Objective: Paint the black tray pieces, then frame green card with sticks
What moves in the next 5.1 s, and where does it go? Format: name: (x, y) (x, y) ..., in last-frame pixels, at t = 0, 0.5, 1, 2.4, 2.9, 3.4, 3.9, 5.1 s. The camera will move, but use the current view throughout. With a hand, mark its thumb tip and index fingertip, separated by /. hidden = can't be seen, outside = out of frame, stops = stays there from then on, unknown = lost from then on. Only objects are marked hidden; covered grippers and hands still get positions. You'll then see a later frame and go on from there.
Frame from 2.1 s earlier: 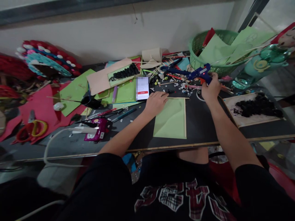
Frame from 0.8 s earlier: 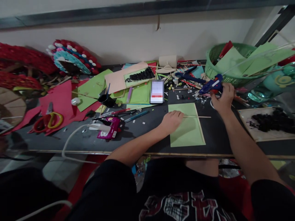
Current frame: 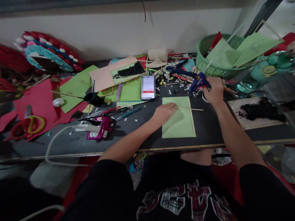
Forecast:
blue hot glue gun: (200, 82) (200, 83) (200, 83) (203, 82) (190, 93) (192, 93) (194, 95) (204, 80)
left hand: (172, 109)/(176, 107) (171, 110)/(176, 107) (171, 109)/(176, 107) (156, 84)/(142, 78) (205, 61)/(200, 68) (202, 63)/(201, 61) (204, 65)/(202, 66) (172, 92)/(175, 92)
right hand: (204, 88)/(202, 80) (204, 86)/(203, 81) (205, 86)/(202, 81) (203, 87)/(208, 80) (192, 95)/(193, 88) (192, 96)/(195, 86) (191, 99)/(194, 88) (203, 85)/(207, 78)

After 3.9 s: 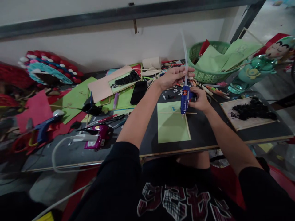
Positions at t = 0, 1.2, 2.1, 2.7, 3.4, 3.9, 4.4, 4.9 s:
blue hot glue gun: (186, 98) (195, 83) (192, 87) (192, 87) (190, 83) (204, 78) (200, 79) (199, 79)
thin wooden stick: (179, 112) (179, 112) (181, 112) (182, 112) (182, 112) (169, 98) (173, 102) (173, 101)
left hand: (191, 71)/(191, 72) (165, 98)/(168, 97) (169, 114)/(170, 112) (169, 115)/(170, 114) (171, 115)/(171, 113) (158, 100)/(159, 102) (162, 102)/(163, 104) (163, 101)/(162, 103)
right hand: (184, 103)/(185, 92) (194, 89)/(197, 82) (195, 91)/(195, 85) (196, 91)/(194, 86) (190, 90)/(193, 83) (202, 85)/(207, 77) (199, 86)/(203, 78) (198, 87)/(202, 79)

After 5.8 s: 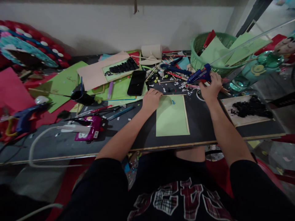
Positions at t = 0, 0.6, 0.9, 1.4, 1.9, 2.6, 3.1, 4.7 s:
blue hot glue gun: (201, 74) (199, 75) (181, 75) (167, 80) (167, 81) (167, 82) (172, 80) hidden
left hand: (161, 94)/(162, 96) (153, 93)/(156, 91) (159, 98)/(155, 95) (159, 98)/(154, 97) (159, 98)/(154, 97) (160, 98)/(154, 97) (153, 96)/(154, 98) (152, 94)/(154, 94)
right hand: (201, 83)/(205, 74) (199, 83)/(203, 75) (183, 81)/(186, 73) (171, 85)/(172, 77) (172, 86)/(170, 79) (173, 86)/(170, 80) (175, 87)/(176, 77) unknown

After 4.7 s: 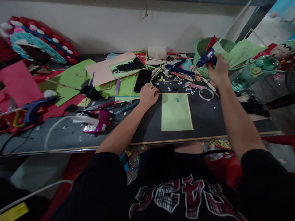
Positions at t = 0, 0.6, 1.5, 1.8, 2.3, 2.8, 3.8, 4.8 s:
light green card with stick edging: (176, 112) (176, 112) (176, 112) (176, 112) (176, 112) (176, 112) (176, 112) (182, 107)
thin wooden stick: (174, 93) (174, 93) (175, 93) (175, 93) (175, 94) (175, 94) (175, 94) (182, 88)
left hand: (156, 92)/(158, 93) (157, 92)/(159, 92) (158, 94)/(159, 94) (158, 94)/(158, 95) (158, 95)/(159, 97) (161, 97)/(160, 99) (161, 97)/(160, 98) (154, 91)/(157, 90)

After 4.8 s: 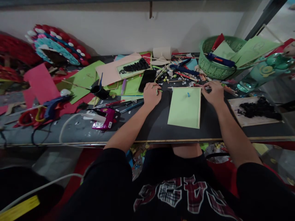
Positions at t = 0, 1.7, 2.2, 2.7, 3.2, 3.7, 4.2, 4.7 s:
blue hot glue gun: (220, 60) (220, 60) (224, 41) (227, 22) (209, 76) (208, 80) (208, 80) (214, 73)
thin wooden stick: (185, 88) (197, 107) (199, 104) stops
left hand: (158, 91)/(161, 90) (177, 113)/(182, 104) (179, 111)/(180, 108) (180, 113)/(179, 111) (177, 115)/(177, 107) stops
right hand: (203, 88)/(202, 89) (212, 58)/(213, 53) unknown

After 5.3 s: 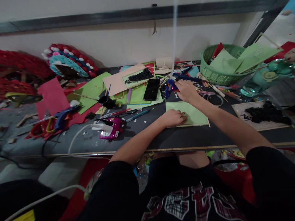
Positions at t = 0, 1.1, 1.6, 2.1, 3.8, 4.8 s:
blue hot glue gun: (171, 87) (170, 88) (174, 88) (222, 59) (222, 67) (222, 67)
right hand: (178, 91)/(173, 83) (178, 89)/(173, 85) (182, 90)/(178, 81) (218, 64)/(226, 63) unknown

